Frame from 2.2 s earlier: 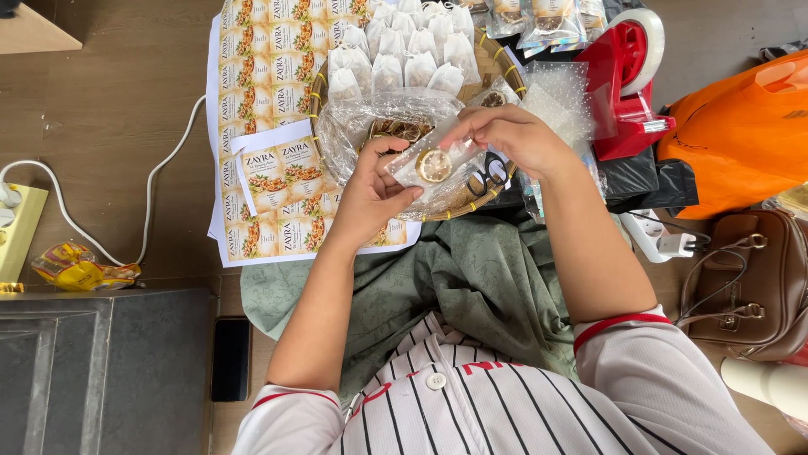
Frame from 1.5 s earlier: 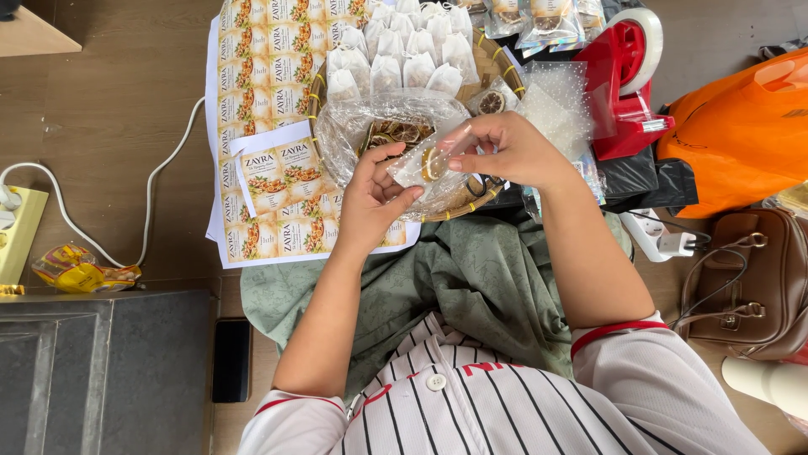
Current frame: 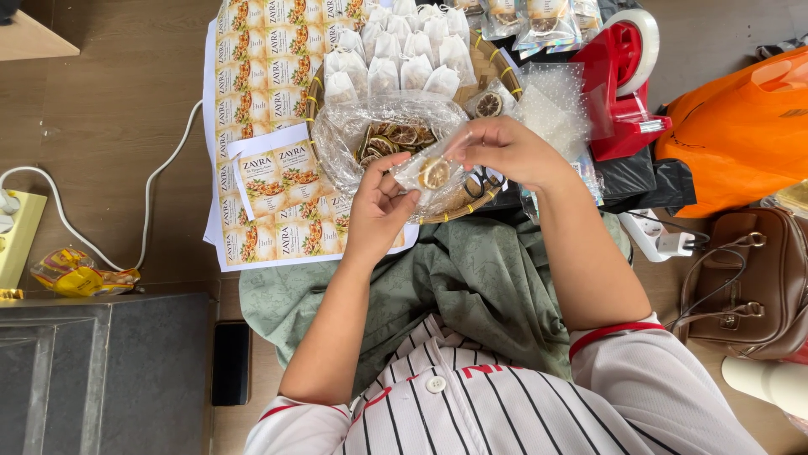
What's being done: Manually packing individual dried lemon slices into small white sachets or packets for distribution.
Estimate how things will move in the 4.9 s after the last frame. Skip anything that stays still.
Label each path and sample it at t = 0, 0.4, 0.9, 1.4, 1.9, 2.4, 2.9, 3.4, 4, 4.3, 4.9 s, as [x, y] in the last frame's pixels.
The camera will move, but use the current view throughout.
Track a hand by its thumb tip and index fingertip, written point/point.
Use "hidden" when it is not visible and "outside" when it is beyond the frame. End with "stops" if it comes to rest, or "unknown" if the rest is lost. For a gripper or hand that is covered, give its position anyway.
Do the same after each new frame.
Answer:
left hand: [414, 195]/[404, 160] [405, 195]/[398, 160] [411, 193]/[408, 163] [421, 193]/[414, 163] [412, 186]/[409, 162] [417, 197]/[411, 168] [417, 194]/[410, 162] [422, 196]/[406, 159] [426, 196]/[404, 158] [431, 192]/[417, 164] [433, 188]/[418, 163]
right hand: [450, 156]/[440, 153] [453, 169]/[443, 162] [446, 165]/[443, 157] [441, 165]/[439, 156] [442, 178]/[435, 159] [441, 170]/[436, 154] [438, 165]/[433, 157] [439, 167]/[434, 152] [438, 168]/[437, 152] [437, 171]/[436, 164] [432, 167]/[428, 168]

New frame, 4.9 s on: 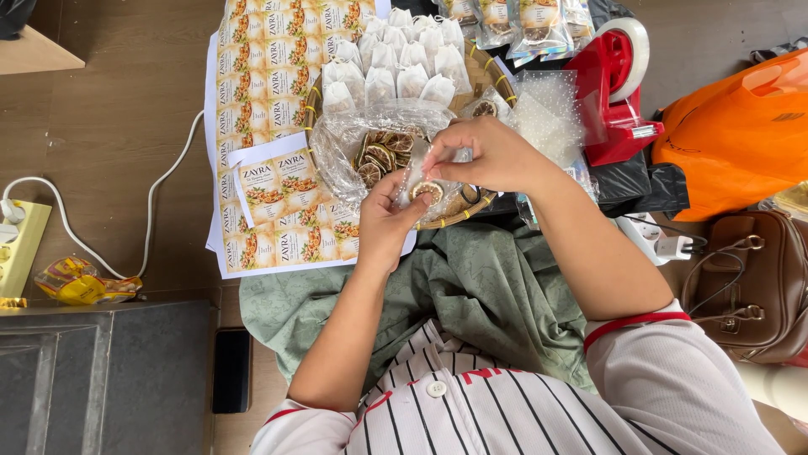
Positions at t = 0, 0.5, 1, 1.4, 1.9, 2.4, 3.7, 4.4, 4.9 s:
clear packet with white sachet and dried lemon slice: [423, 188] [423, 188] [426, 183] [444, 178] [437, 187] [452, 205] [444, 181] stops
left hand: [430, 194]/[416, 169] [430, 190]/[420, 171] [423, 186]/[417, 172] [443, 203]/[404, 171] [433, 197]/[433, 181] [447, 207]/[443, 178] [433, 174]/[439, 160] stops
right hand: [428, 174]/[425, 174] [431, 178]/[423, 177] [452, 185]/[447, 155] [457, 182]/[464, 166] [443, 214]/[432, 193] [456, 194]/[460, 182] [452, 170]/[456, 162] [457, 168]/[454, 150] [460, 166]/[456, 161]

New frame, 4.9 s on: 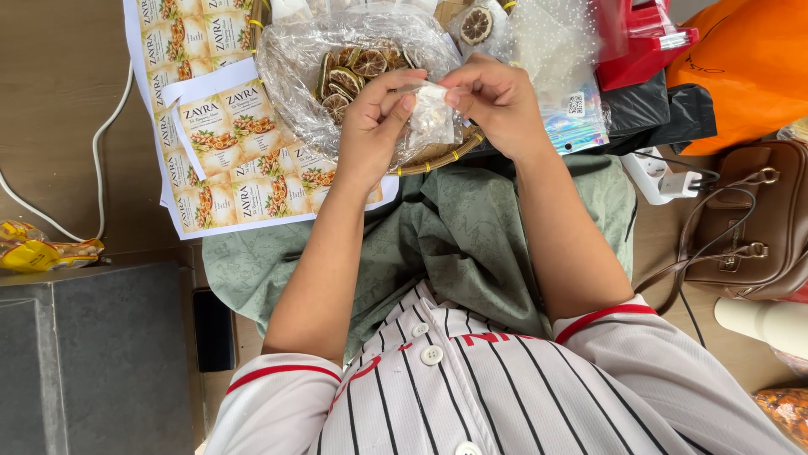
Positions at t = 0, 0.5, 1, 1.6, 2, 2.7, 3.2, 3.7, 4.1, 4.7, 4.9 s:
left hand: [413, 97]/[421, 78] [406, 105]/[422, 109] [406, 107]/[419, 118] [400, 115]/[417, 116] [406, 107]/[419, 113] [428, 117]/[418, 119] [425, 119]/[417, 114] [425, 121]/[415, 112] [424, 122]/[410, 89] [420, 110]/[419, 96] [420, 112]/[418, 95]
right hand: [447, 92]/[443, 86] [455, 92]/[444, 97] [434, 112]/[441, 101] [430, 114]/[448, 98] [433, 110]/[451, 100] [433, 112]/[446, 97] [440, 111]/[445, 74] [439, 113]/[447, 74] [440, 114]/[446, 74] [440, 111]/[439, 87] [467, 102]/[439, 87]

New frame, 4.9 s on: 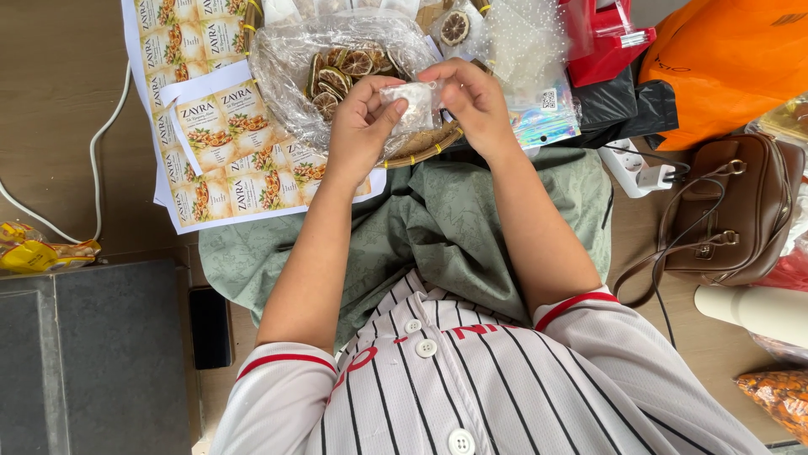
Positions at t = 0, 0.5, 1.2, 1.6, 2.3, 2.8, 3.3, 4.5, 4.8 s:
left hand: [405, 103]/[403, 88] [408, 104]/[405, 89] [405, 102]/[393, 92] [405, 102]/[396, 92] [396, 97]/[395, 94] [387, 97]/[394, 91] [401, 105]/[395, 96] stops
right hand: [446, 89]/[421, 79] [421, 96]/[420, 79] [414, 110]/[418, 72] [418, 105]/[422, 69] [421, 100]/[423, 68] [421, 100]/[424, 65] [420, 101]/[423, 66] [430, 100]/[433, 54] [646, 1]/outside

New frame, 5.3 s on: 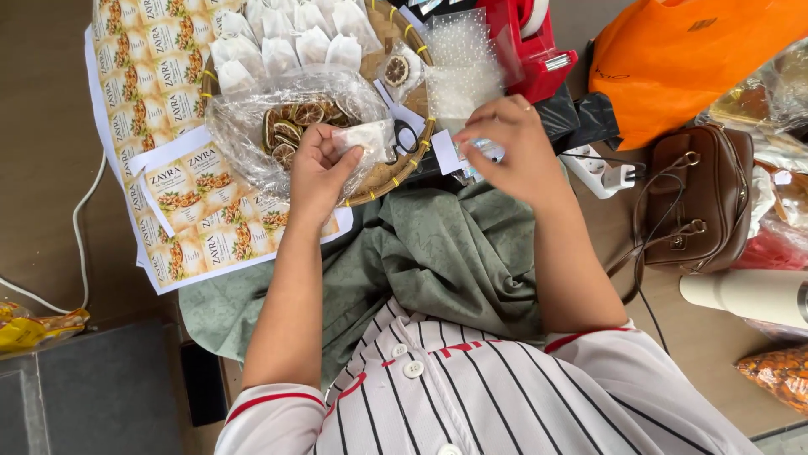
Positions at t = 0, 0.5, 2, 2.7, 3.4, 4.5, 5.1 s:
right hand: [463, 149]/[456, 142] [453, 153]/[451, 152] [561, 39]/[551, 58] [571, 27]/[584, 56] [565, 72]/[564, 78] [552, 89]/[553, 93] [442, 144]/[434, 137]

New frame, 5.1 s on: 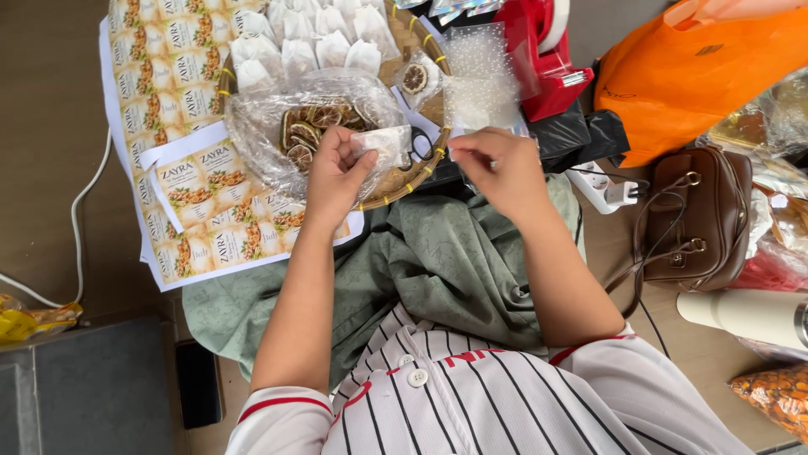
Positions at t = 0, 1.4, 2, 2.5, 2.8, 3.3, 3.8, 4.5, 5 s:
left hand: [371, 154]/[359, 145] [372, 154]/[363, 139] [371, 156]/[373, 129] stops
right hand: [456, 153]/[448, 146] [393, 155]/[393, 151] [394, 156]/[393, 152] [398, 158]/[393, 154] [399, 159]/[396, 155] [396, 156]/[395, 152] [391, 160]/[396, 156] [390, 159]/[397, 156] [411, 154]/[408, 150]

